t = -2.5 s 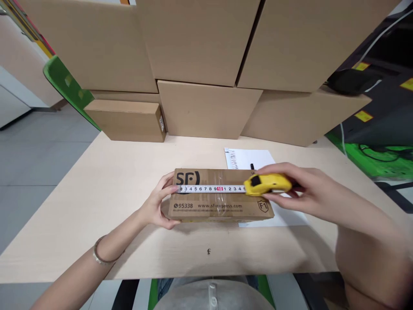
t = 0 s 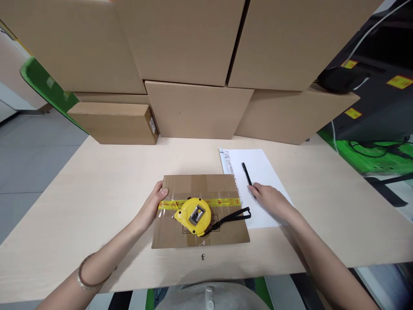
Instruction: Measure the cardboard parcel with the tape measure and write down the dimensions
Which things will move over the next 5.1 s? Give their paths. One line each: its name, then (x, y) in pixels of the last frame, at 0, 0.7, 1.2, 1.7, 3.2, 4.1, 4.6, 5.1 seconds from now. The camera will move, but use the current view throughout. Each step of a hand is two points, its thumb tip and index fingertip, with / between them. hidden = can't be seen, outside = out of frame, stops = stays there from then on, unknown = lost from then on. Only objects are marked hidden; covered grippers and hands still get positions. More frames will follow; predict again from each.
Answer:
yellow tape measure: (194, 215) (194, 215) (194, 215) (194, 215) (194, 215) (193, 220) (168, 194) (228, 187)
black pen: (247, 175) (271, 194) (268, 196) (267, 195) (253, 178) (231, 196) stops
right hand: (248, 186)/(254, 196) (238, 199)/(248, 200) (239, 203)/(250, 204) (238, 204)/(250, 204) (239, 192)/(253, 202) (184, 244)/(194, 210) (159, 206)/(163, 188) (223, 200)/(221, 191)

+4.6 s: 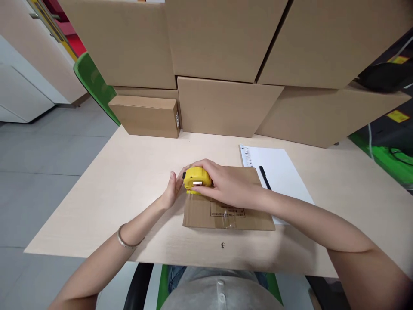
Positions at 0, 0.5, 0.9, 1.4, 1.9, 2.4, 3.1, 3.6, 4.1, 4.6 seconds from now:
yellow tape measure: (197, 179) (254, 180) (283, 185) (203, 179) (270, 220) (257, 212) (244, 152) (252, 165) (307, 182) (282, 182)
left hand: (173, 170)/(199, 166) (191, 181)/(200, 176) (192, 181)/(201, 176) (177, 172)/(201, 172) (225, 231)/(235, 208) (244, 262)/(261, 235) (247, 261)/(257, 231) (244, 259)/(256, 229) (191, 183)/(189, 162) (193, 174)/(204, 178)
right hand: (192, 188)/(194, 173) (250, 191)/(247, 183) (277, 194)/(276, 188) (205, 188)/(200, 178) (271, 226)/(260, 214) (265, 213)/(248, 208) (249, 155)/(233, 147) (260, 169)/(243, 162) (306, 193)/(298, 174) (285, 174)/(280, 182)

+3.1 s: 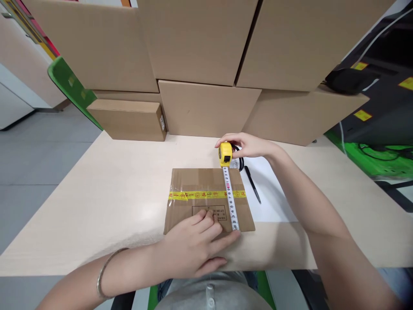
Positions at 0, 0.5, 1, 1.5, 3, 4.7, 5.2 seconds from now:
SF Express cardboard parcel with yellow tape: (208, 200) (208, 200) (208, 200) (207, 199) (217, 196) hidden hidden
yellow tape measure: (226, 154) (232, 167) (280, 180) (261, 181) (195, 179) (238, 166) (206, 204)
left hand: (228, 263)/(238, 231) (226, 261)/(237, 230) (171, 188)/(169, 167) (175, 178)/(188, 181) (183, 224)/(174, 182) unknown
right hand: (230, 157)/(215, 150) (239, 170)/(223, 164) (278, 191)/(273, 173) (261, 174)/(258, 182) (192, 188)/(183, 173) (236, 161)/(228, 150) (214, 192)/(211, 181)

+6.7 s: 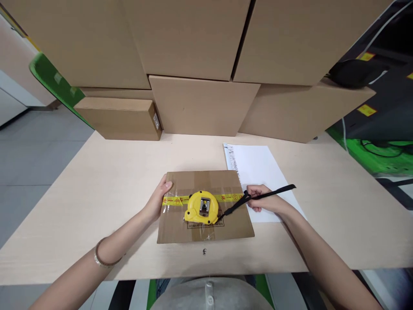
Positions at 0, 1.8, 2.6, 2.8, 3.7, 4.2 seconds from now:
yellow tape measure: (202, 208) (180, 189) (264, 189) (260, 195) (235, 231) (227, 216)
black pen: (272, 192) (245, 181) stops
right hand: (248, 204)/(252, 200) (175, 205)/(174, 177) (263, 201)/(256, 189) unknown

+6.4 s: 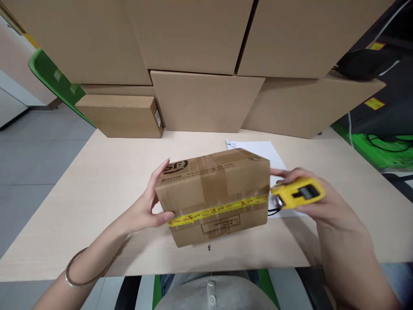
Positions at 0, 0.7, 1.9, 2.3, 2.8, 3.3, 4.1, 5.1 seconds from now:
SF Express cardboard parcel with yellow tape: (214, 196) (214, 197) (215, 195) (214, 208) (211, 208) stops
yellow tape measure: (299, 192) (173, 184) (207, 175) (204, 171) (197, 190) stops
black pen: hidden hidden hidden hidden hidden (255, 178) (275, 189) (275, 188)
left hand: (174, 209)/(169, 161) (175, 223)/(157, 177) (175, 222)/(160, 181) (166, 191)/(173, 170) unknown
right hand: (291, 201)/(286, 181) (170, 196)/(158, 180) (209, 187)/(195, 169) (200, 185)/(187, 156) (203, 182)/(200, 162) (251, 184)/(261, 193) (248, 199)/(257, 199) (248, 199)/(256, 198)

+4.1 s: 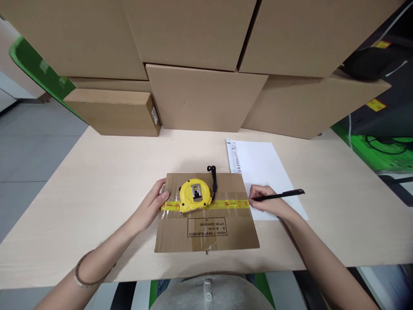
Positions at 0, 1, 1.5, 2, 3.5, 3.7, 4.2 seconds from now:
yellow tape measure: (195, 195) (195, 195) (195, 195) (195, 195) (271, 198) (258, 196) (200, 196)
black pen: (277, 195) (277, 195) (275, 190) (247, 187) (247, 187) (247, 187) hidden
right hand: (247, 202)/(256, 202) (247, 202)/(255, 201) (247, 198)/(256, 198) (252, 175)/(258, 183) (265, 211)/(267, 202) (250, 211)/(251, 198) (206, 211)/(191, 197)

